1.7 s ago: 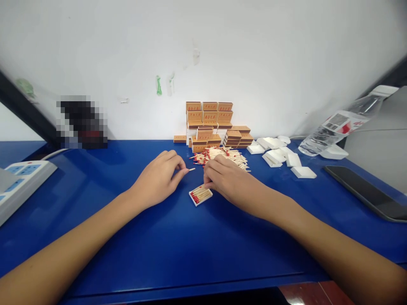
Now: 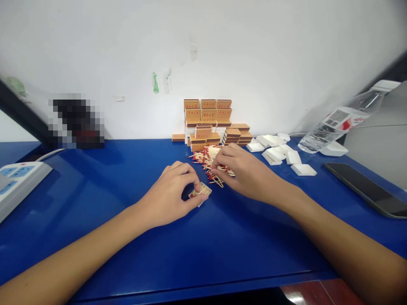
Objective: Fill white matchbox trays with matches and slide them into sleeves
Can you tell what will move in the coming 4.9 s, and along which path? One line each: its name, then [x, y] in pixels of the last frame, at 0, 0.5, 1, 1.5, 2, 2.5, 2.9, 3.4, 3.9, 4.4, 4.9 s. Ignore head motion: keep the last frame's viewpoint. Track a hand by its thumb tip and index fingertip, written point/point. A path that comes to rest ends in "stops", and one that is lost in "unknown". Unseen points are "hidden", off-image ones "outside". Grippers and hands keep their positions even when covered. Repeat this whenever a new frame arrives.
red-tipped match: hidden [219, 184] [218, 183] [207, 175] [202, 189] hidden hidden hidden hidden hidden hidden
red-tipped match: hidden hidden hidden hidden hidden hidden [214, 181] [205, 182] [202, 190] hidden hidden
left hand: [208, 195]/[199, 193] [208, 196]/[199, 184] [203, 201]/[193, 191] [204, 202]/[198, 188] [204, 204]/[195, 189] [204, 201]/[195, 188] [201, 200]/[197, 188] stops
right hand: [216, 169]/[216, 175] [224, 159]/[225, 164] [217, 176]/[227, 179] [210, 177]/[215, 180] [207, 193]/[205, 196] [211, 194]/[208, 199] [220, 180]/[226, 182] [212, 182]/[216, 186] [210, 192]/[209, 197] [210, 197]/[206, 204] [212, 189]/[201, 191]

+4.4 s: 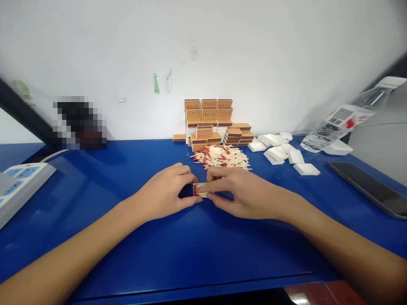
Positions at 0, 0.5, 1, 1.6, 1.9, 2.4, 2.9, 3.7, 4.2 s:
white matchbox tray with matches: [203, 190] [204, 191] [203, 191] [203, 190] [204, 190] [201, 185] [204, 181] [196, 162] [195, 161]
orange matchbox sleeve: [235, 130] [235, 130] [235, 130] [235, 130] [235, 130] [235, 130] [236, 129] [215, 152] [214, 153]
left hand: [201, 198]/[196, 190] [202, 199]/[197, 188] [203, 199]/[197, 188] [201, 198]/[199, 184] [197, 197]/[195, 188] [196, 193]/[193, 184] [198, 190]/[197, 178] [190, 173]/[190, 163] [190, 171]/[189, 160]
right hand: [211, 196]/[207, 204] [213, 189]/[202, 191] [213, 194]/[205, 199] [232, 152]/[228, 158] [265, 137]/[264, 139] [263, 139]/[261, 142] [242, 130]/[244, 136] [218, 152]/[224, 161] [217, 155]/[224, 163]

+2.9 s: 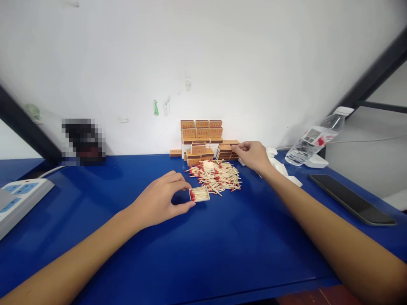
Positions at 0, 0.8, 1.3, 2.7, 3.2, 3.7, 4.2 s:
white matchbox tray with matches: [199, 194] [191, 177] [191, 175] [189, 175] [190, 175] [193, 181] [192, 182]
orange matchbox sleeve: [226, 147] [207, 169] [205, 170] [204, 173] [206, 173] [203, 179] [201, 178]
left hand: [194, 203]/[193, 192] [186, 187]/[186, 177] [186, 185]/[185, 174] [184, 180]/[184, 169] [185, 182]/[185, 172] [194, 190]/[192, 175] [196, 189]/[194, 174]
right hand: [233, 147]/[235, 152] [211, 168]/[217, 176] [210, 170]/[216, 178] [209, 172]/[213, 171] [208, 172]/[200, 170] [207, 169]/[200, 162] [203, 174]/[195, 166]

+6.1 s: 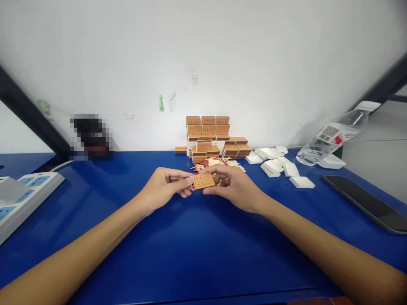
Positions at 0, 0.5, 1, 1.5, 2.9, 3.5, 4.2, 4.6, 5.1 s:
orange matchbox sleeve: [204, 180] [206, 179] [208, 177] [206, 177] [190, 165] [167, 148] [170, 149] stops
left hand: [197, 180]/[199, 180] [198, 187]/[198, 180] [196, 186]/[197, 177] [198, 180]/[195, 175] [189, 171]/[184, 160] [167, 152]/[163, 147] [176, 174]/[175, 174] [191, 187]/[192, 187] [194, 190]/[195, 189]
right hand: [203, 192]/[200, 176] [205, 191]/[201, 175] [208, 188]/[203, 172] [206, 189]/[201, 171] [203, 187]/[201, 163] [214, 172]/[211, 173] [259, 146]/[261, 150] [257, 153]/[259, 155] [249, 146]/[253, 152]

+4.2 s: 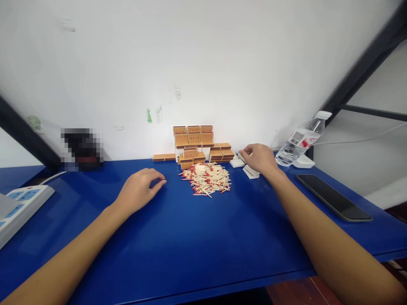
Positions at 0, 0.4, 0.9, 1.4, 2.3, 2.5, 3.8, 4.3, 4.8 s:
white matchbox tray: [237, 163] [237, 163] [236, 162] [236, 163] [191, 207] [191, 207] [191, 205] stops
red-tipped match: hidden hidden hidden hidden [200, 195] [200, 195] [198, 194] [191, 200] [190, 203]
left hand: [165, 181]/[165, 182] [178, 193]/[179, 193] [181, 195]/[182, 194] [180, 195]/[183, 195] [190, 216]/[191, 206] [189, 216]/[190, 206] [189, 212]/[190, 203] [188, 210]/[187, 200] [189, 210]/[191, 199]
right hand: [241, 151]/[243, 155] [239, 158]/[242, 160] [233, 151]/[237, 157] [234, 162]/[239, 166] [207, 185]/[214, 187] [207, 195]/[212, 188] [205, 189]/[209, 192] [195, 198]/[198, 200] [205, 201]/[205, 199]

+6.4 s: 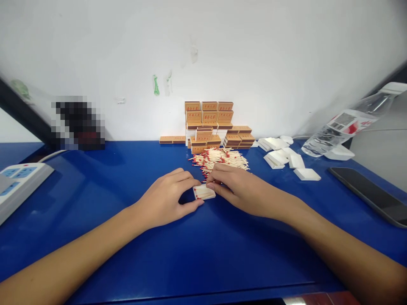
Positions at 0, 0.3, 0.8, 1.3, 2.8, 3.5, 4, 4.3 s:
red-tipped match: hidden hidden hidden [218, 182] [207, 191] hidden hidden hidden
red-tipped match: hidden hidden hidden [224, 189] hidden [221, 191] [207, 193] hidden
left hand: [203, 201]/[203, 189] [202, 201]/[205, 189] [201, 202]/[205, 185] [200, 206]/[207, 185] [201, 204]/[208, 179] stops
right hand: [210, 186]/[214, 193] [212, 192]/[210, 197] [213, 188]/[207, 191] [229, 181]/[229, 183] [213, 188]/[213, 192] [223, 190]/[227, 192] [215, 189]/[215, 195] [215, 190]/[211, 196]

